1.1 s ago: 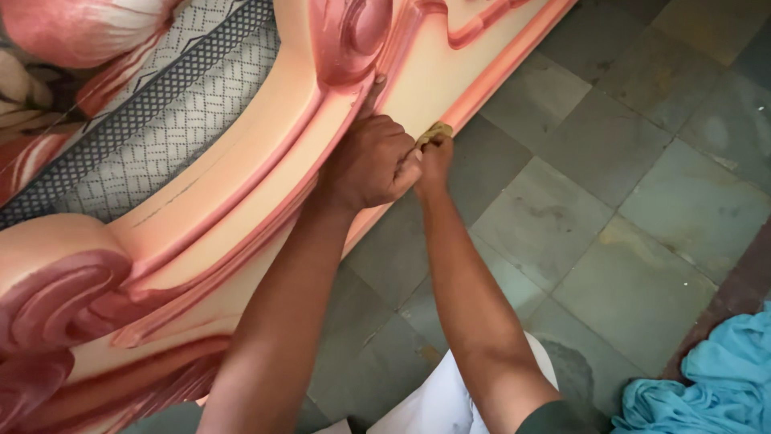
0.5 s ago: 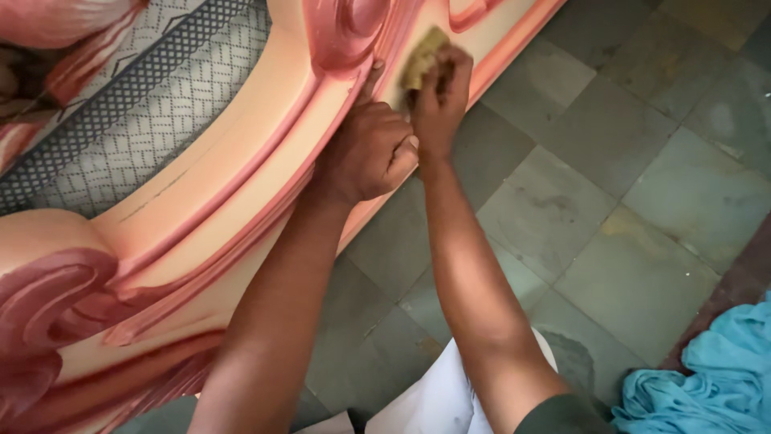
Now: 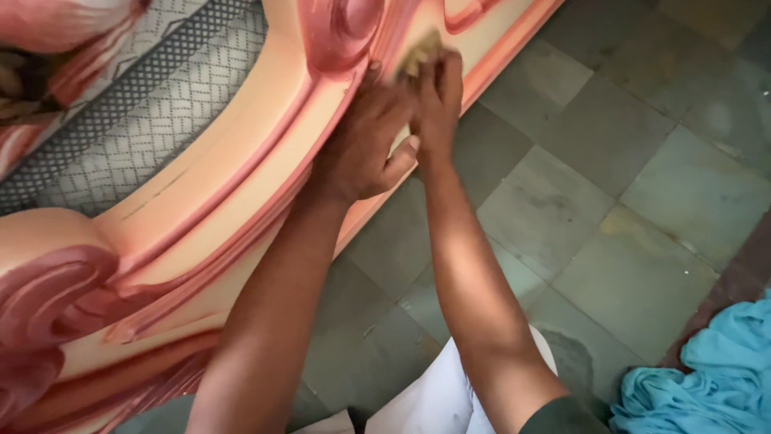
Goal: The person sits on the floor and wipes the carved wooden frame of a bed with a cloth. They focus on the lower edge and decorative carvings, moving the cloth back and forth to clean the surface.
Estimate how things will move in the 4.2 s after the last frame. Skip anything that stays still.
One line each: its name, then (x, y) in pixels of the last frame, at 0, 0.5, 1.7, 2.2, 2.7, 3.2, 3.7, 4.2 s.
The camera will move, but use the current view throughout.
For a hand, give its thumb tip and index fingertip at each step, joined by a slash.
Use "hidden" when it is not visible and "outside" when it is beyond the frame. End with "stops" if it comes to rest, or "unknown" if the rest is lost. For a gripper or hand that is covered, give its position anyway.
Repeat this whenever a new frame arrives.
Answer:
small olive-yellow cloth: (419, 54) (416, 129) (419, 153) (440, 120) (468, 80) (467, 62) hidden hidden
left hand: (420, 146)/(413, 115) (409, 192)/(401, 117) (334, 289)/(324, 253) (328, 264)/(322, 237) (376, 247)/(370, 233) (400, 175)/(407, 151) (407, 188)/(403, 171) (413, 185)/(401, 173)
right hand: (428, 72)/(426, 72) (422, 122)/(412, 127) (381, 174)/(404, 150) (398, 141)/(420, 110) (433, 102)/(440, 91) (440, 85)/(447, 77) (465, 51)/(469, 43) unknown

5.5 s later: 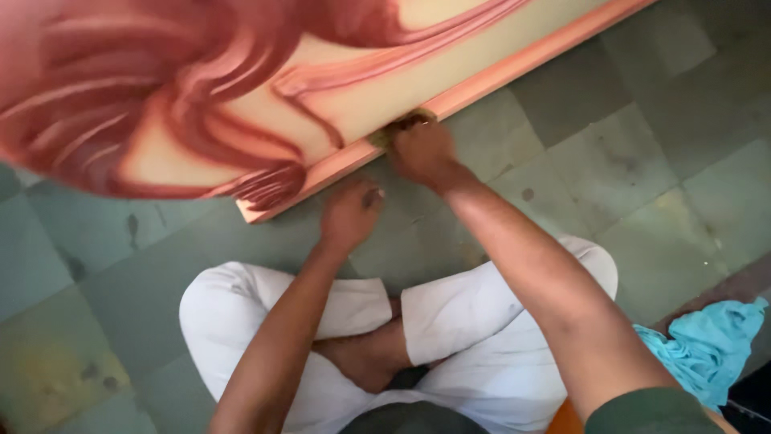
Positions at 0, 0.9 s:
small olive-yellow cloth: (398, 127) (328, 176)
left hand: (378, 197)/(377, 190) (348, 213)/(347, 209)
right hand: (398, 143)/(398, 135) (343, 179)/(336, 164)

